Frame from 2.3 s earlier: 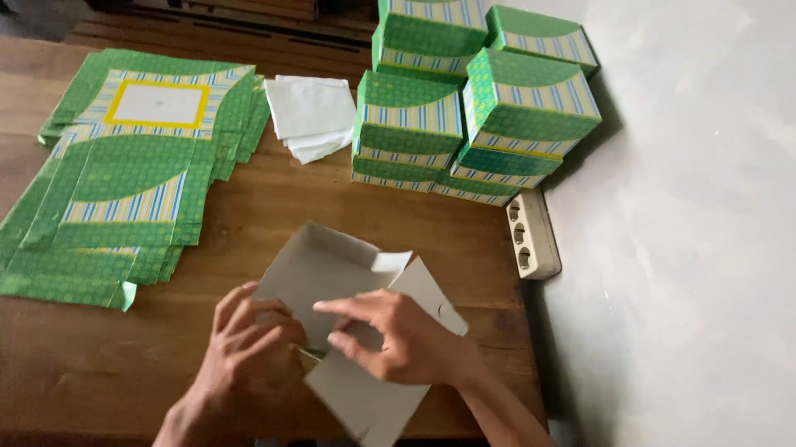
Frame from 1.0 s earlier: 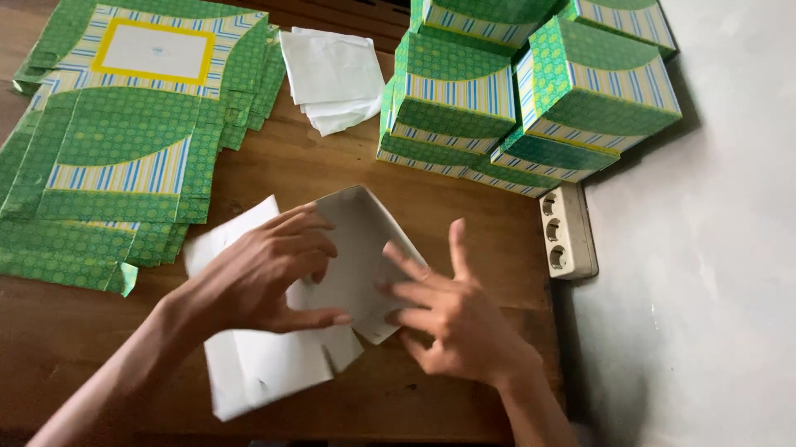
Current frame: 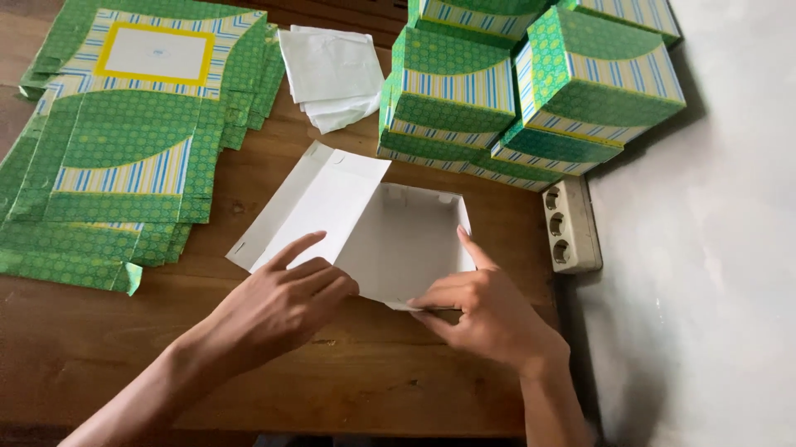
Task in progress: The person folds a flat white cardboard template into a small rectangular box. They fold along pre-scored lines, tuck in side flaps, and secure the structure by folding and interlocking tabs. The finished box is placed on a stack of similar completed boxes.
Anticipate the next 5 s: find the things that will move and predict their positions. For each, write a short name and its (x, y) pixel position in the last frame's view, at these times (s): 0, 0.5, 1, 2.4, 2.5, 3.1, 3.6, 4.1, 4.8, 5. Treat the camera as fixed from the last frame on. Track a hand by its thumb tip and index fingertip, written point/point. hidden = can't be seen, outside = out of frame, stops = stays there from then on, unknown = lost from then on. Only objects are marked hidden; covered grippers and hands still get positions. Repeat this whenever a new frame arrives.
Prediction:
green patterned cardboard box with white inside: (367, 233) (382, 239) (384, 243) (375, 222) (375, 222) (376, 227) (373, 227) stops
left hand: (322, 287)/(344, 297) (352, 289)/(351, 286) (363, 284)/(367, 283) (368, 256)/(378, 260) (369, 257)/(378, 261) (373, 260)/(382, 262) (364, 264)/(376, 277) (370, 275)/(383, 270) (353, 293)/(372, 272) (351, 291)/(372, 276)
right hand: (413, 312)/(414, 316) (437, 325)/(422, 325) (427, 327)/(414, 323) (384, 286)/(382, 301) (380, 286)/(383, 303) (381, 289)/(384, 301) (387, 286)/(384, 297) (390, 282)/(387, 292) (376, 302)/(382, 290) (383, 300)/(386, 293)

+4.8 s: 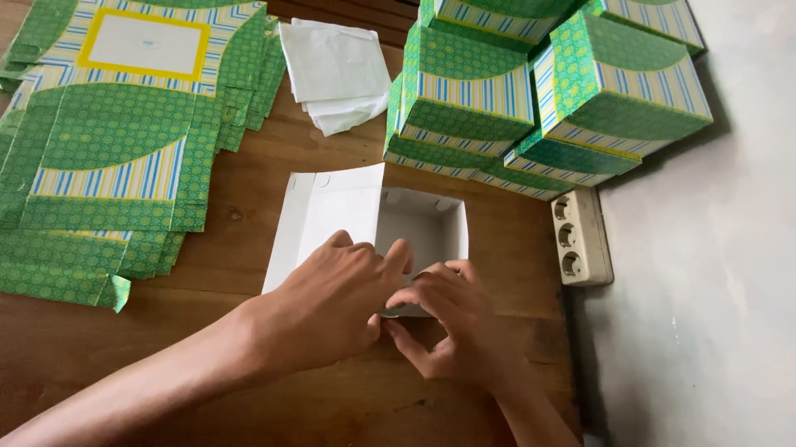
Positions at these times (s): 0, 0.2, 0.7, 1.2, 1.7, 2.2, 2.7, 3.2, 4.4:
green patterned cardboard box with white inside: (377, 242) (379, 243) (374, 246) (369, 259) (363, 266) (359, 275) (360, 266) (350, 266) (390, 309)
left hand: (360, 310)/(381, 289) (358, 308)/(381, 293) (367, 314)/(388, 297) (388, 310)/(396, 291) (366, 309)/(391, 302) (371, 322)/(380, 329) (373, 354)/(365, 328) (353, 338)/(388, 301) (325, 375)/(344, 372)
right hand: (386, 322)/(393, 311) (393, 320)/(397, 314) (393, 324)/(400, 308) (391, 330)/(395, 325) (390, 334)/(393, 331) (387, 338)/(392, 341) (390, 335)/(392, 337) (387, 339)/(389, 330) (460, 315)/(453, 308)

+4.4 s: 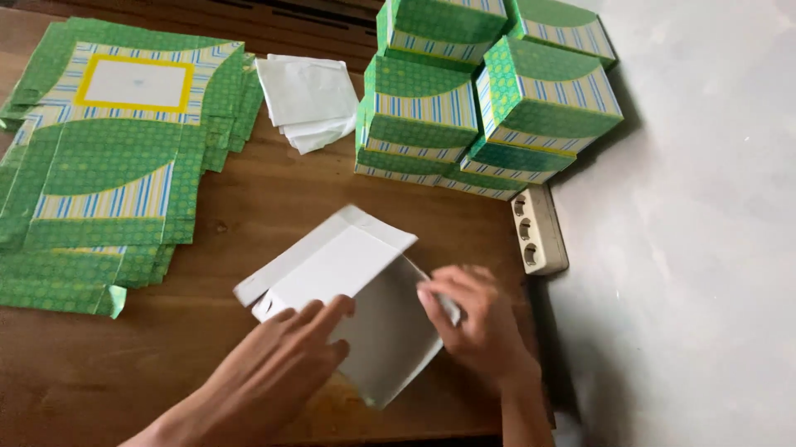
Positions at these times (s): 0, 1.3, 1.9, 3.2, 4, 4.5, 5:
green patterned cardboard box with white inside: (363, 298) (388, 325) (385, 342) (335, 347) (318, 344) (304, 349) (306, 356)
left hand: (308, 363)/(325, 359) (332, 339)/(286, 283) (492, 419)/(456, 381) (415, 394)/(407, 397) (396, 394)/(391, 399) (389, 388)/(385, 397) (392, 394)/(389, 394)
right hand: (422, 296)/(418, 292) (468, 326)/(469, 317) (476, 379)/(459, 342) (445, 385)/(438, 374) (420, 385)/(417, 377) (406, 384)/(407, 380) (401, 389)/(404, 379)

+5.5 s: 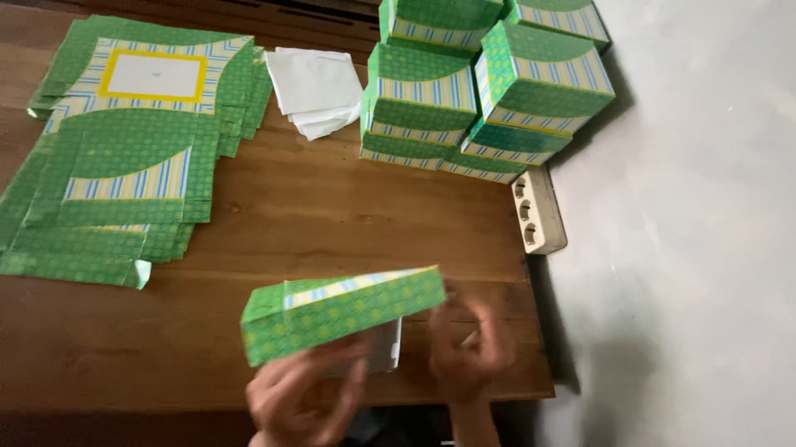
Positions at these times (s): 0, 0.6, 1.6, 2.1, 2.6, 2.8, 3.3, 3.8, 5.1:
green patterned cardboard box with white inside: (342, 320) (382, 271) (414, 266) (414, 270) (413, 271) (409, 271) (407, 270) (406, 270) (411, 302)
left hand: (360, 359)/(360, 352) (305, 314)/(303, 312) (403, 354)/(397, 350) (381, 345)/(377, 341) (368, 342)/(361, 343) (368, 341)/(360, 344) (381, 345)/(373, 347) (388, 350)/(383, 349) (343, 273)/(340, 278)
right hand: (443, 303)/(455, 299) (427, 218)/(439, 196) (431, 335)/(433, 334) (404, 339)/(404, 334) (396, 341)/(400, 338) (395, 341)/(398, 338) (398, 340)/(400, 339) (401, 344)/(403, 340) (402, 357)/(391, 349)

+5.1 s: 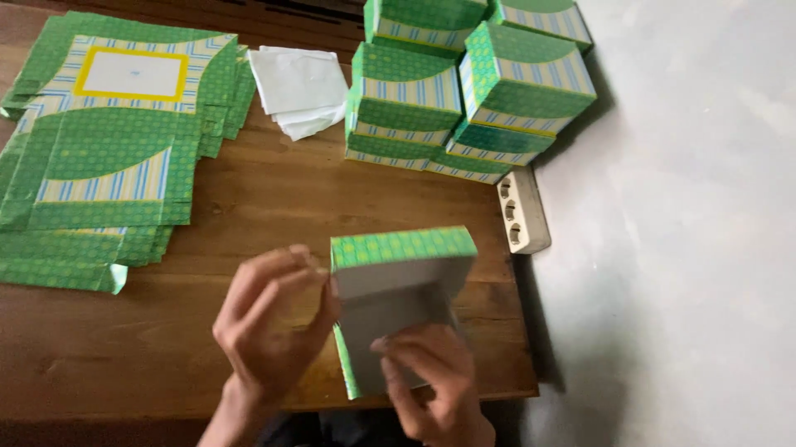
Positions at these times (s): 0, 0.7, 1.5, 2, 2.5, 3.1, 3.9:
green patterned cardboard box with white inside: (398, 304) (416, 289) (404, 249) (414, 220) (428, 217) stops
left hand: (327, 275)/(323, 280) (374, 279)/(361, 226) (375, 321)/(350, 208) (383, 285)/(362, 181) (349, 215)/(350, 176) (272, 93)/(251, 99) (266, 86)/(264, 84)
right hand: (388, 360)/(376, 352) (420, 366)/(404, 370) (442, 269)/(450, 233) (443, 237)/(452, 203) (413, 253)/(407, 250) (283, 217)/(288, 189) (316, 217)/(316, 188)

